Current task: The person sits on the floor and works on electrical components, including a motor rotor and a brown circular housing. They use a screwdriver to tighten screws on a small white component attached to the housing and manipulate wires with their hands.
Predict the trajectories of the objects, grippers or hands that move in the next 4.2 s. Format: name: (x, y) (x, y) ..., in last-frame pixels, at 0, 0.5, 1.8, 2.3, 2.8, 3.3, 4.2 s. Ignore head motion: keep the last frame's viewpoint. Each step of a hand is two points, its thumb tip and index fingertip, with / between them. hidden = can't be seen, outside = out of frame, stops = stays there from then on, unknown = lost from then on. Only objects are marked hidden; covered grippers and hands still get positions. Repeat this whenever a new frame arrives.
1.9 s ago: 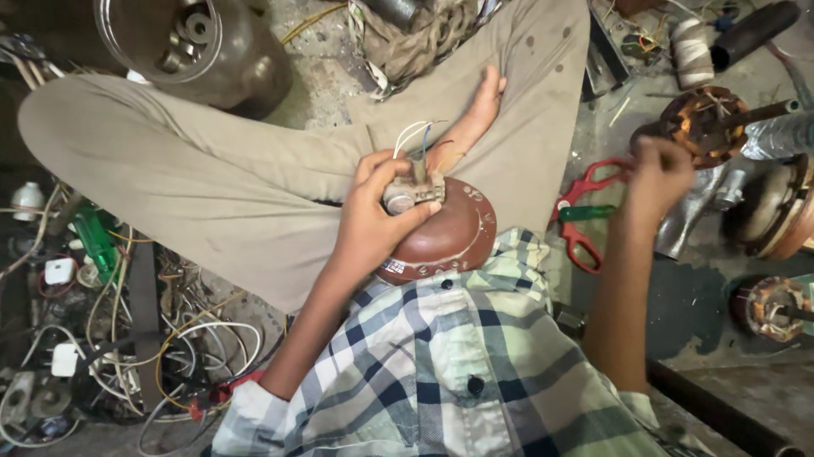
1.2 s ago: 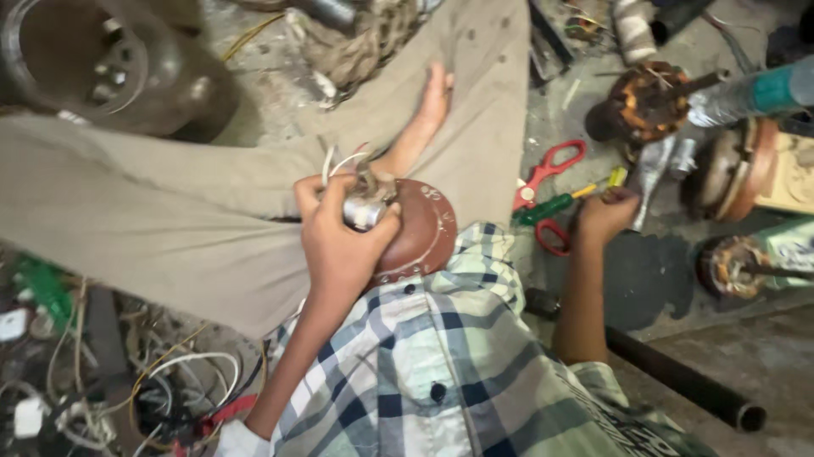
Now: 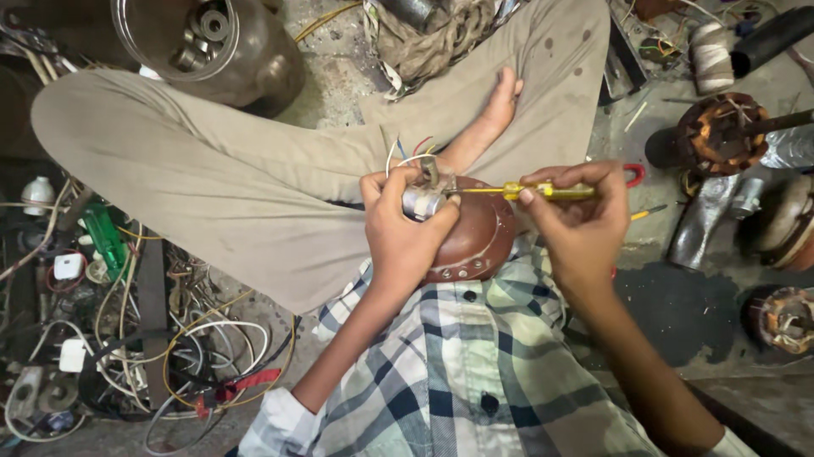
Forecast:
brown round fan motor housing with capacitor and wires: (466, 230) (466, 231) (460, 231) (441, 231) (434, 235) (450, 233) (446, 230)
yellow-handled screwdriver: (524, 192) (521, 208) (507, 205) (459, 229) (484, 219) (528, 195) (513, 196)
left hand: (452, 203)/(421, 178) (452, 204)/(421, 175) (449, 204)/(407, 169) (428, 172)/(446, 151) (432, 175)/(436, 161) (434, 166)/(426, 164) (428, 165)/(421, 163)
right hand: (527, 193)/(568, 175) (523, 213)/(569, 199) (513, 212)/(532, 190) (476, 245)/(489, 226) (493, 237)/(498, 210) (534, 194)/(579, 176) (514, 204)/(549, 183)

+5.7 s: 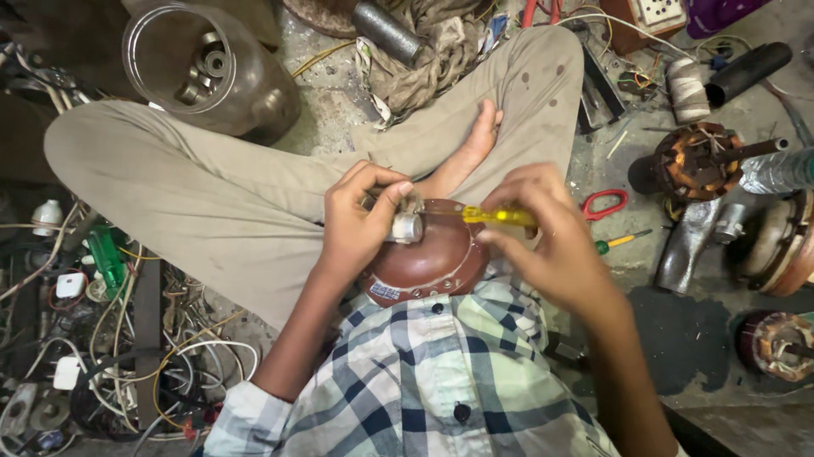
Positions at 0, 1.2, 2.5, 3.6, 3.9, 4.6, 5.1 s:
yellow-handled screwdriver: (481, 216) (485, 217) (459, 214) (592, 213) (586, 220) (591, 214) (591, 214)
left hand: (405, 184)/(402, 183) (409, 186)/(408, 185) (405, 184)/(403, 185) (378, 202)/(377, 200) (369, 190)/(359, 179) (399, 203)/(395, 190) (444, 228)/(419, 179)
right hand: (485, 225)/(500, 201) (478, 218)/(503, 180) (465, 226)/(477, 217) (583, 227)/(604, 225) (574, 227)/(589, 205) (466, 226)/(463, 208) (461, 234)/(454, 219)

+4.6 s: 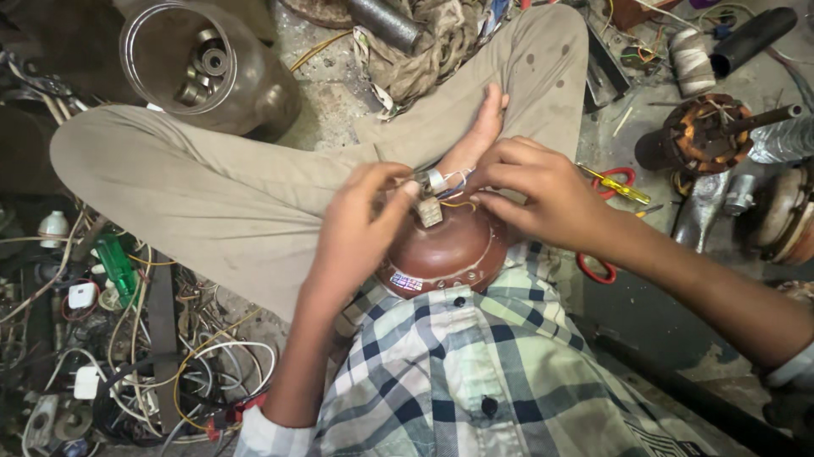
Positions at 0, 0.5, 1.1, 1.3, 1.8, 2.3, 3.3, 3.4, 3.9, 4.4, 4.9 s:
brown round fan motor housing with capacitor and wires: (441, 244) (445, 242) (437, 243) (435, 244) (435, 240) (437, 241) (421, 242) stops
left hand: (409, 186)/(404, 174) (457, 210)/(427, 161) (426, 216)/(418, 194) (427, 216)/(424, 202) (435, 209)/(442, 199) (430, 199)/(420, 192) (465, 189)/(460, 182) (467, 189)/(462, 183) (462, 185)/(459, 186) stops
right hand: (480, 205)/(476, 187) (475, 214)/(468, 199) (478, 222)/(469, 205) (464, 225)/(453, 209) (458, 218)/(449, 189) (448, 195)/(440, 176) (486, 190)/(490, 168) (481, 190)/(480, 172) (489, 173)/(498, 181) (483, 185)/(480, 169) (509, 157)/(514, 171)

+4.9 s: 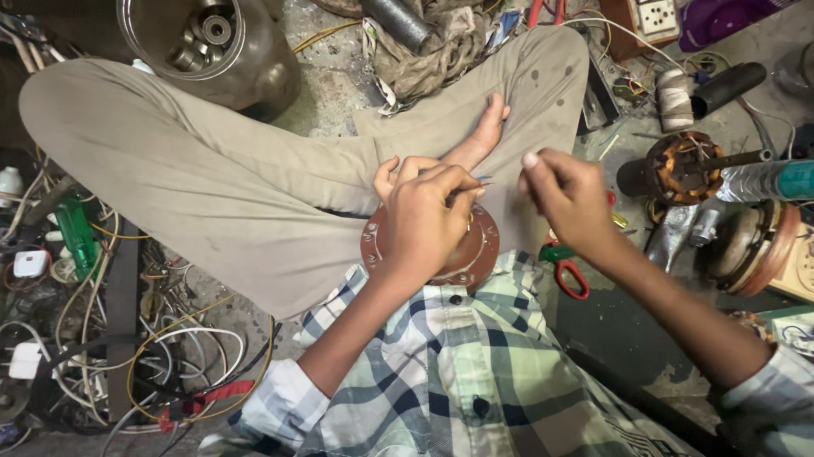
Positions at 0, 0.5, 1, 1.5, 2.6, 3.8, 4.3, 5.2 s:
brown round fan motor housing with capacitor and wires: (430, 244) (433, 244) (435, 247) (437, 249) (431, 246) (431, 246) (441, 250) (447, 235)
yellow-handled screwdriver: (616, 218) (616, 218) (616, 218) (616, 218) (616, 218) (616, 218) (616, 218) (593, 197)
left hand: (475, 190)/(475, 190) (480, 196)/(477, 193) (473, 190)/(466, 185) (425, 187)/(422, 179) (427, 173)/(447, 177) (427, 173)/(445, 175) (441, 178)/(458, 163) (451, 162)/(468, 170)
right hand: (522, 171)/(525, 185) (524, 178)/(517, 163) (497, 175)/(488, 162) (452, 208)/(448, 196) (442, 224)/(459, 218) (436, 222)/(447, 212) (459, 208)/(455, 197) (601, 201)/(615, 200)

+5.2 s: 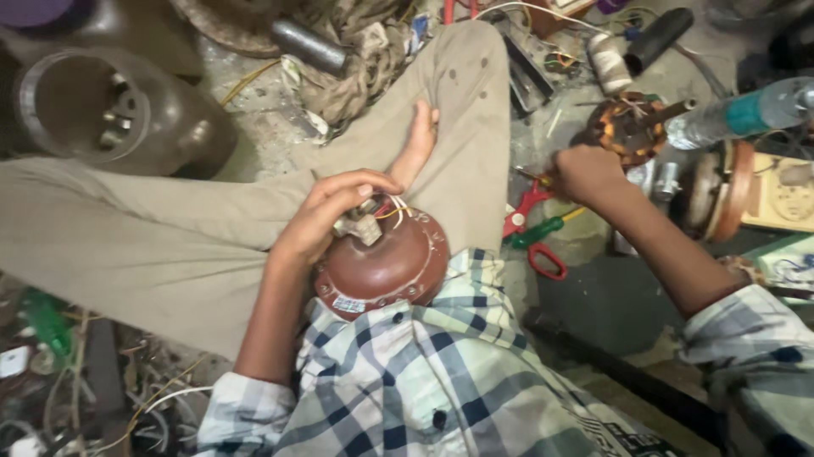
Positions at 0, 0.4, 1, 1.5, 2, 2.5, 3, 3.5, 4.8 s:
yellow-handled screwdriver: (544, 180) (553, 174) (427, 251) (426, 250) (426, 249) (400, 248) hidden hidden (384, 205)
left hand: (367, 191)/(390, 193) (366, 190)/(392, 197) (362, 185)/(384, 186) (363, 182)/(386, 187) (364, 180)/(387, 185) (365, 179)/(388, 186) (363, 180)/(387, 186) (362, 180)/(386, 184) (365, 182)/(376, 181)
right hand: (552, 183)/(565, 179) (560, 192)/(571, 168) (440, 263)/(425, 235) (439, 258)/(429, 235) (438, 254)/(434, 235) (421, 273)/(404, 249) (419, 262)/(403, 235) (409, 256)/(390, 216) (393, 217)/(383, 203)

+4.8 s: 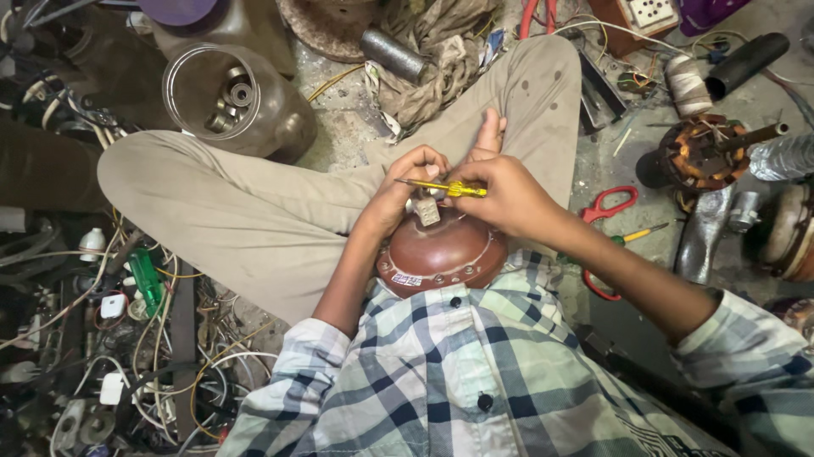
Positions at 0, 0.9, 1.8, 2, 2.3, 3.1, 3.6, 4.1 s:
yellow-handled screwdriver: (453, 188) (451, 184) (486, 222) (485, 224) (470, 225) (460, 217) (445, 212) (455, 217)
left hand: (433, 170)/(442, 171) (431, 172)/(444, 174) (432, 175)/(453, 193) (433, 173)/(453, 195) (432, 172)/(451, 192) (425, 168)/(443, 188) stops
right hand: (457, 203)/(448, 190) (451, 203)/(446, 191) (496, 243)/(487, 216) (491, 243)/(487, 218) (489, 252)/(474, 222) (463, 240)/(462, 208) (464, 246)/(435, 213) (474, 249)/(461, 227)

